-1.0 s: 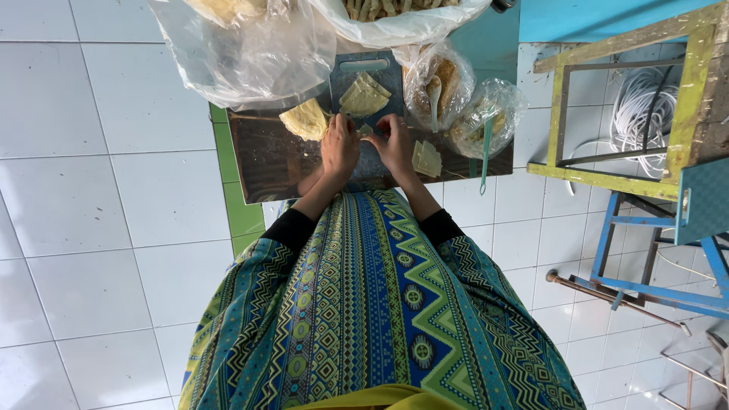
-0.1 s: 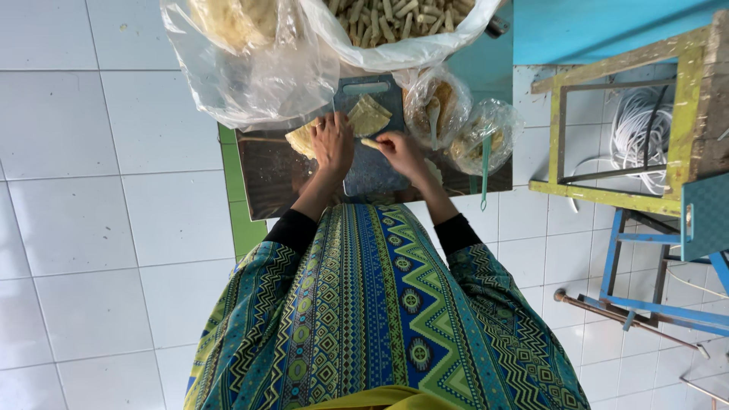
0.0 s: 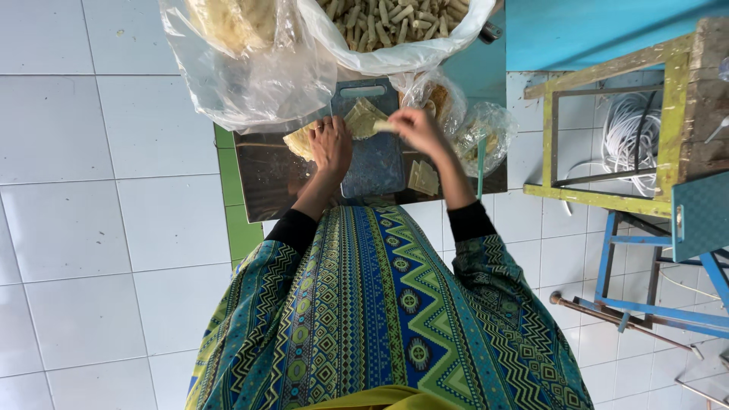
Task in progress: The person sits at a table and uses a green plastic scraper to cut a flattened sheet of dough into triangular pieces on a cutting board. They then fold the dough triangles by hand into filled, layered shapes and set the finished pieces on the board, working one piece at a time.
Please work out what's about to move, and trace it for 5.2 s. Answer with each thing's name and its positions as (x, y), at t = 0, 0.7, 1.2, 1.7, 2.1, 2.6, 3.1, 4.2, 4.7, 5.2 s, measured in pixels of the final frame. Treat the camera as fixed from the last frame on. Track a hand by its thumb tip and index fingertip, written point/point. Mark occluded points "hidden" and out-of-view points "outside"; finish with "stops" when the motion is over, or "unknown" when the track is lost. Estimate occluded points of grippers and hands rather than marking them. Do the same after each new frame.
triangular dough wrapper: (363, 117) (374, 100) (381, 147) (379, 153) (376, 153) (370, 151) stops
white plastic spoon: (429, 110) (429, 110) (429, 110) (433, 120) (434, 118) (427, 114) (420, 138) (387, 155) (445, 114) (445, 114)
left hand: (350, 126)/(340, 120) (351, 109)/(342, 101) (368, 145)/(355, 131) (364, 153)/(357, 146) (366, 151)/(353, 142) (358, 150)/(352, 137) (359, 158)/(352, 142) (366, 162)/(357, 142) (366, 165)/(360, 144) (359, 164)/(363, 156)
right hand: (387, 119)/(385, 119) (380, 92)/(380, 91) (412, 128)/(423, 126) (435, 136)/(439, 134) (447, 122)/(451, 121) (437, 114)/(439, 112) (434, 149)/(433, 144) (403, 159)/(401, 154) (413, 143)/(421, 138) (374, 159)/(379, 152)

